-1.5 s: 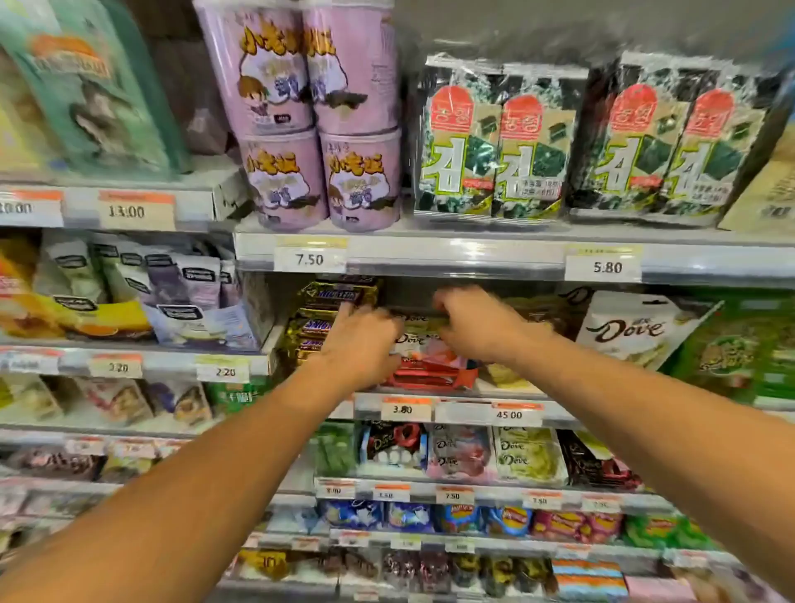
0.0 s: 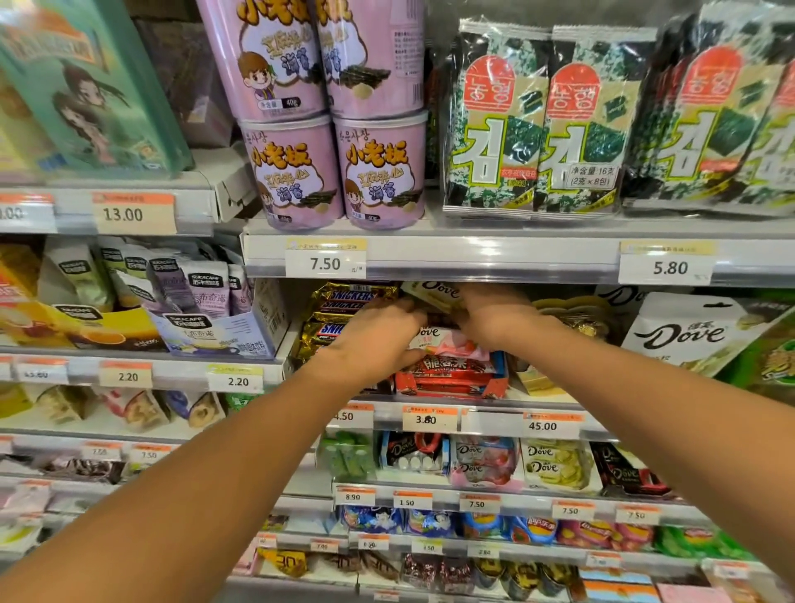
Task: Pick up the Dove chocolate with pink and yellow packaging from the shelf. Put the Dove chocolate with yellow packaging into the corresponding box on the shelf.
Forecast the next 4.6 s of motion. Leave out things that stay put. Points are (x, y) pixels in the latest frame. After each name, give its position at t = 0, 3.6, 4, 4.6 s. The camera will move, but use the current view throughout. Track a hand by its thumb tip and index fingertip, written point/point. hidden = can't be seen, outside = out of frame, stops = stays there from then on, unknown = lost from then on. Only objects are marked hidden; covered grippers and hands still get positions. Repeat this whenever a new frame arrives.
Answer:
yellow Dove chocolate bar: (435, 295) (573, 450) (566, 448) (556, 446)
pink Dove chocolate bar: (443, 341) (491, 437) (492, 439) (485, 438)
left hand: (425, 348)/(424, 317) (478, 456)/(490, 433) (485, 460)/(478, 443) (475, 505)/(460, 461)
right hand: (454, 325)/(459, 304) (576, 468)/(581, 450) (571, 467)/(575, 449) (562, 467)/(565, 444)

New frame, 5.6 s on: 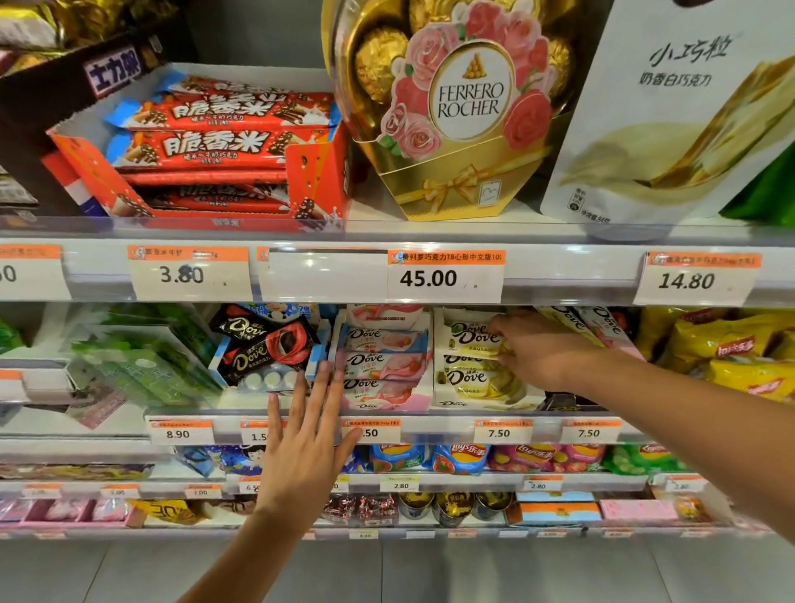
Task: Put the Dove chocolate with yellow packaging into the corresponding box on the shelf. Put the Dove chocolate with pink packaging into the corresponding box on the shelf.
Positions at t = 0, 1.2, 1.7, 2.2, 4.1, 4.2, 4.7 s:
yellow Dove chocolate bar: (479, 337) (470, 352) (471, 355) (487, 369) stops
yellow Dove chocolate bar: (573, 326) (573, 326) (573, 326) (573, 326) (576, 328) (556, 327) (485, 338)
pink Dove chocolate bar: (609, 331) (609, 331) (609, 331) (609, 331) (634, 336) (634, 336) (596, 330)
left hand: (357, 431)/(331, 373) (356, 431)/(334, 374) (357, 429)/(332, 371) (362, 400)/(341, 358) (576, 309)/(585, 306) (550, 302)/(555, 301) (480, 353)/(474, 325)
right hand: (503, 352)/(492, 331) (493, 369)/(475, 337) (486, 369)/(479, 342) (514, 364)/(510, 333) (641, 354)/(623, 327) (643, 351)/(629, 325) (600, 342)/(593, 304)

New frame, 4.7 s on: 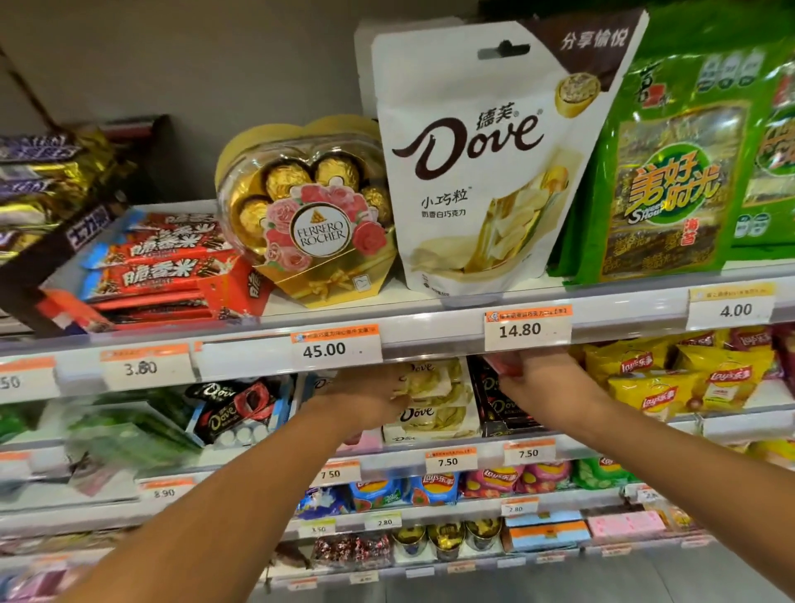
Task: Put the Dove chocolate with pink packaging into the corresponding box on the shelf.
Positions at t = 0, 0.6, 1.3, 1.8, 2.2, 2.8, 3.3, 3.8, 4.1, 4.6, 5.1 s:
pink Dove chocolate bar: (503, 364) (507, 368) (508, 368) (500, 370) (496, 372) (487, 373) (435, 375) (370, 380) (345, 386) (327, 388) (326, 414)
left hand: (412, 394)/(411, 369) (431, 422)/(432, 397) (447, 420)/(443, 395) (445, 423)/(448, 393) (436, 432)/(438, 401) (441, 431)/(439, 404) (344, 463)/(327, 424) (281, 467)/(260, 456) (278, 465)/(264, 453) (277, 466)/(262, 460) (277, 465)/(264, 459)
right hand: (505, 375)/(501, 342) (513, 387)/(510, 354) (515, 385)/(512, 358) (506, 389)/(504, 364) (503, 391)/(500, 363) (494, 395)/(493, 370) (439, 396)/(434, 362) (386, 403)/(377, 371) (359, 400)/(348, 376) (345, 402)/(331, 370) (340, 437)/(332, 406)

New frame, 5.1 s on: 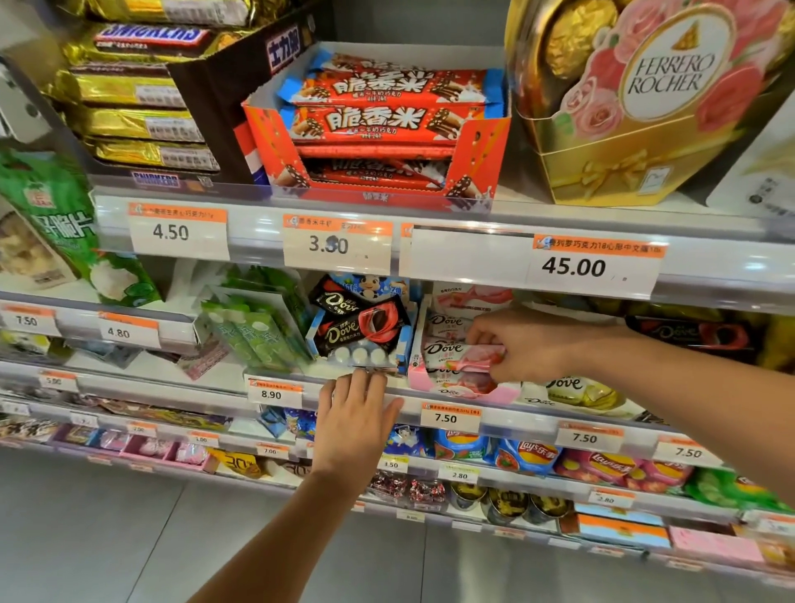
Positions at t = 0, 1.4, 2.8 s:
right hand: (479, 382)/(467, 346) (470, 366)/(468, 335) (364, 326)/(358, 291)

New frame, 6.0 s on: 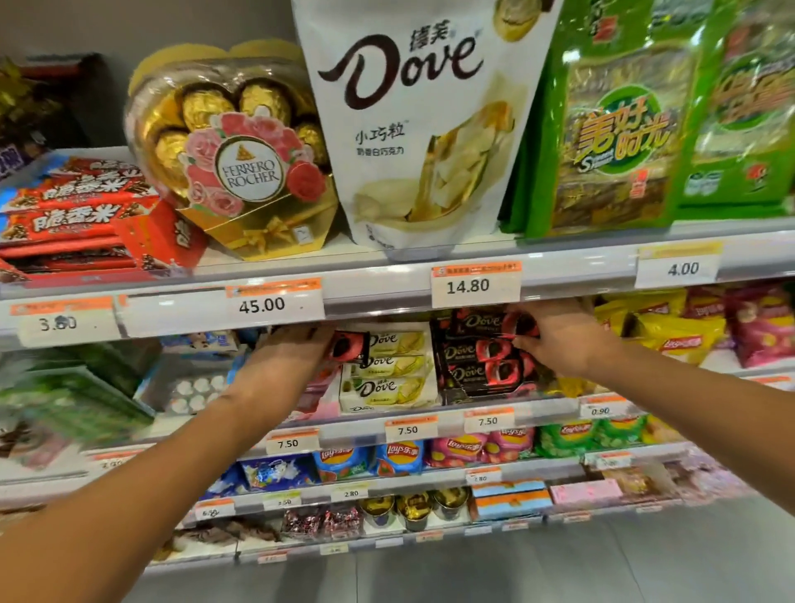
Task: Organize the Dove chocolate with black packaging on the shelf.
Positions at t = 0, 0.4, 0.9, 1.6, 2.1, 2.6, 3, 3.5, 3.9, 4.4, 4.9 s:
black Dove chocolate bar: (487, 324) (490, 345) (477, 348) (476, 348) (494, 345) (505, 346) (506, 349) (516, 345) (516, 345) (516, 345) hidden
black Dove chocolate bar: (333, 347) (376, 355) (384, 361) (400, 363) (435, 353) (447, 357) (454, 359) (460, 354) (466, 354) (478, 356) (501, 363)
left hand: (328, 360)/(341, 321) (362, 369)/(374, 341) (377, 372)/(384, 345) (394, 372)/(397, 345) (433, 367)/(432, 340) (445, 372)/(440, 342) (452, 373)/(448, 344) (456, 368)/(453, 342) (463, 368)/(458, 338) (478, 369)/(470, 337) (501, 372)/(497, 339)
right hand: (515, 338)/(510, 308) (520, 352)/(503, 326) (505, 358)/(489, 339) (498, 349)/(488, 333) (489, 343)/(486, 317) (519, 383)/(514, 352) (524, 377)/(512, 356) (535, 395)/(522, 365) (537, 408)/(533, 365) (543, 433)/(543, 389) (544, 448)/(545, 395)

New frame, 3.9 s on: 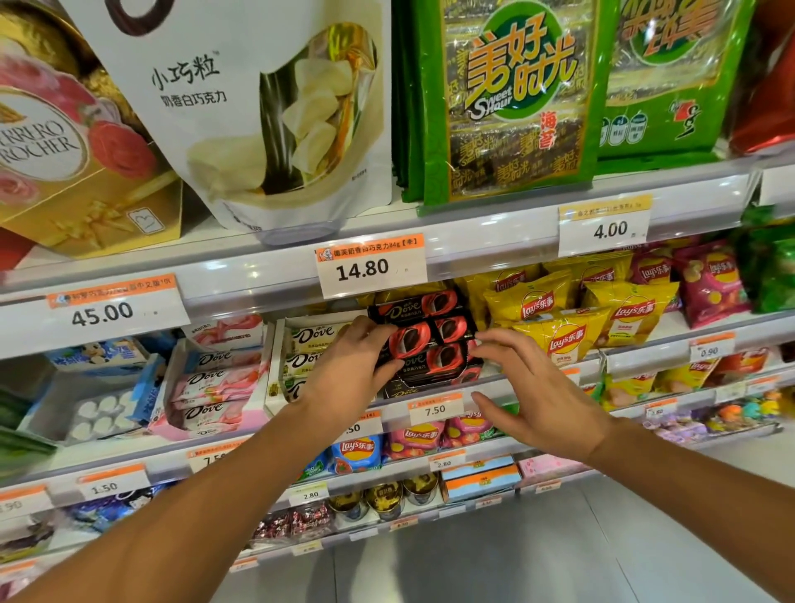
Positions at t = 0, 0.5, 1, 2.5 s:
black Dove chocolate bar: (397, 343) (408, 345) (435, 349) (434, 353)
left hand: (398, 357)/(393, 326) (413, 358)/(405, 323) (439, 358)/(435, 322) (424, 363)/(416, 337)
right hand: (476, 395)/(470, 348) (487, 419)/(487, 371) (493, 432)/(490, 377) (493, 428)/(486, 374)

